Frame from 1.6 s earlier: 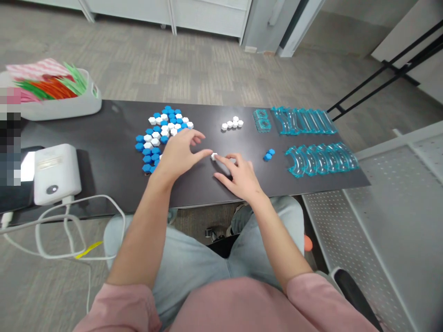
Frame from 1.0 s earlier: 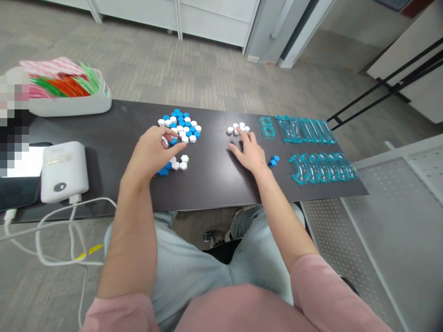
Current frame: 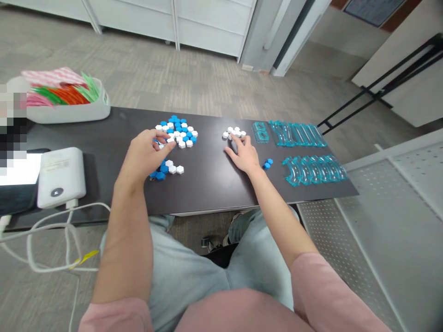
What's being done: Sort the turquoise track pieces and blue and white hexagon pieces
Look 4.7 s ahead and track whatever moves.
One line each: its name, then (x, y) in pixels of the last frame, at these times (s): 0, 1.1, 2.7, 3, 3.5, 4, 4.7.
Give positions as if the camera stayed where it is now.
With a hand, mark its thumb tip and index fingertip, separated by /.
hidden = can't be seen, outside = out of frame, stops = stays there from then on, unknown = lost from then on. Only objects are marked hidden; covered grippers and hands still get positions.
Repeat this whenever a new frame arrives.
white hexagon piece: (180, 170) (232, 136) stops
pile of blue and white hexagon pieces: (174, 140) (174, 140) (174, 140) (174, 140) (169, 143) (172, 148) (183, 158)
left hand: (173, 143)/(169, 138) (164, 134)/(162, 132) (158, 145)/(157, 139) (161, 133)/(157, 130) (153, 98)/(166, 106) (182, 108)/(194, 120) (163, 105)/(175, 118)
right hand: (226, 147)/(231, 134) (228, 148)/(232, 134) (218, 188)/(225, 167) (210, 186)/(218, 165) (208, 187)/(218, 167) stops

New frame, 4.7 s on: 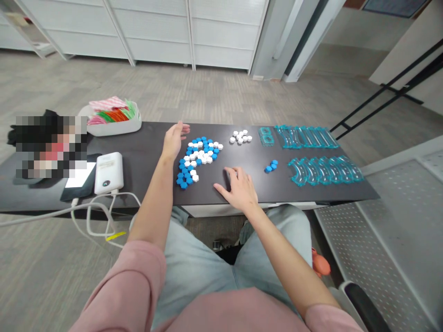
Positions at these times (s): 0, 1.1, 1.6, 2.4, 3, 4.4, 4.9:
blue hexagon piece: hidden (258, 179) (267, 167) (268, 167) (268, 167) hidden hidden
blue hexagon piece: hidden (216, 151) (216, 151) (235, 173) (267, 172) (267, 163) (267, 163)
white hexagon piece: (220, 147) (220, 147) (220, 147) (220, 147) (220, 147) (224, 145) (230, 138)
left hand: (180, 118)/(189, 128) (177, 139)/(178, 138) (180, 142)/(180, 142) (182, 140)/(181, 139) (184, 142)/(183, 141) stops
right hand: (215, 183)/(224, 169) (257, 192)/(259, 176) (255, 183)/(265, 165) (234, 187)/(236, 170) (262, 177)/(272, 159) (219, 156)/(221, 146) (223, 149)/(228, 136)

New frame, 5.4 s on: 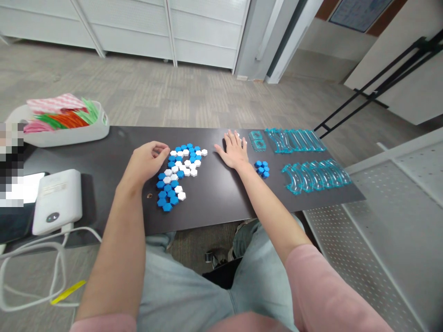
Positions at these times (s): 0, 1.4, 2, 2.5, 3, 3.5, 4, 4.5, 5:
white hexagon piece: (204, 152) (224, 141) (226, 142) (226, 142) (226, 142) (226, 142) hidden hidden hidden
blue hexagon piece: hidden (197, 149) (199, 153) (238, 167) (258, 165) (258, 165) hidden hidden hidden
white hexagon piece: hidden hidden hidden (198, 163) (198, 163) (203, 163) (227, 145) hidden hidden
white hexagon piece: hidden hidden hidden (199, 153) (199, 153) (199, 153) (199, 153) (209, 150) (224, 145)
right hand: (214, 145)/(222, 134) (217, 151)/(224, 139) (199, 158)/(199, 147) (234, 179)/(239, 165) (235, 185)/(241, 168) (198, 179)/(201, 164) (219, 155)/(226, 144) (207, 158)/(208, 150) (206, 159)/(206, 147)

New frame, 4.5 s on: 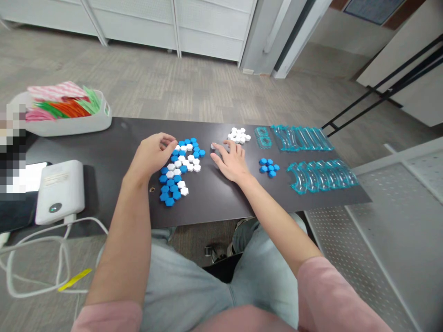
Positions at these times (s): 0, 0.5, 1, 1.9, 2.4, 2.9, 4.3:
white hexagon piece: (213, 146) (228, 140) (228, 140) hidden hidden hidden hidden
blue hexagon piece: (202, 153) (202, 153) (231, 163) (261, 171) (261, 171) (261, 171) hidden
blue hexagon piece: hidden hidden (196, 155) (196, 155) (224, 167) (265, 174) (265, 174)
left hand: (177, 143)/(175, 143) (178, 144)/(176, 143) (176, 143)/(175, 142) (181, 148)/(180, 144) (180, 148)/(178, 145) (180, 148)/(179, 146) (205, 168)/(202, 163)
right hand: (211, 154)/(212, 145) (209, 155)/(210, 142) (229, 173)/(230, 160) (199, 172)/(202, 157) (224, 176)/(225, 165) (261, 185)/(266, 173) (261, 184)/(266, 174)

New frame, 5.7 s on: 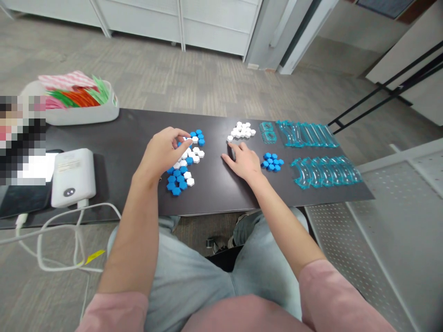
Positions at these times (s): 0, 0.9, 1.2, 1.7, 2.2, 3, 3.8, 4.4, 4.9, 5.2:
white hexagon piece: (201, 154) (204, 154) (235, 138) (234, 138) (235, 137) (235, 137) (235, 137) (235, 137) hidden hidden
blue hexagon piece: (201, 142) (201, 142) (201, 142) (201, 142) (203, 146) (283, 180) (271, 169) (271, 167) hidden hidden
blue hexagon piece: hidden hidden (201, 137) (201, 137) (201, 137) (201, 137) (201, 137) (201, 141) (252, 176) (270, 173)
right hand: (222, 154)/(227, 143) (203, 156)/(202, 152) (234, 140)/(234, 137) (236, 143)/(235, 138) (204, 152)/(201, 144) (280, 181)/(284, 182) (268, 176)/(267, 172) (203, 147)/(197, 138) (250, 178)/(251, 176) (272, 176)/(271, 175)

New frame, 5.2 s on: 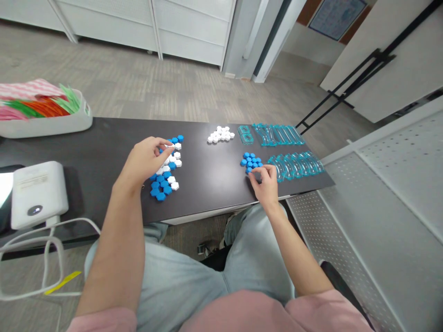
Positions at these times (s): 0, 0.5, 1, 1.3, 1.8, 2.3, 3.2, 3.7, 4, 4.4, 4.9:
blue hexagon piece: (181, 138) (181, 138) (196, 161) (241, 180) (253, 170) stops
white hexagon piece: hidden (178, 146) (178, 146) (178, 146) (178, 146) (178, 146) (214, 148) (219, 142) (217, 139) hidden hidden
white hexagon piece: hidden hidden hidden hidden hidden hidden hidden hidden (177, 155) (191, 147) (199, 149)
white hexagon piece: hidden hidden hidden hidden hidden hidden hidden hidden (170, 157) (185, 148) (185, 148)
left hand: (172, 149)/(172, 146) (171, 146)/(171, 143) (172, 145)/(172, 143) (175, 147)/(174, 145) (173, 148)/(172, 146) (163, 145)/(163, 143) (164, 147)/(161, 145) (164, 147)/(162, 146) (165, 146)/(165, 145) (178, 149)/(182, 147) (178, 149)/(180, 146)
right hand: (251, 173)/(250, 172) (192, 158)/(184, 149) (194, 164)/(191, 161) (240, 183)/(243, 182) (255, 176)/(256, 176) (212, 174)/(205, 171) (213, 151)/(214, 149) (220, 145)/(220, 144) (214, 149)/(213, 148) (199, 155)/(193, 144) (199, 155)/(194, 145)

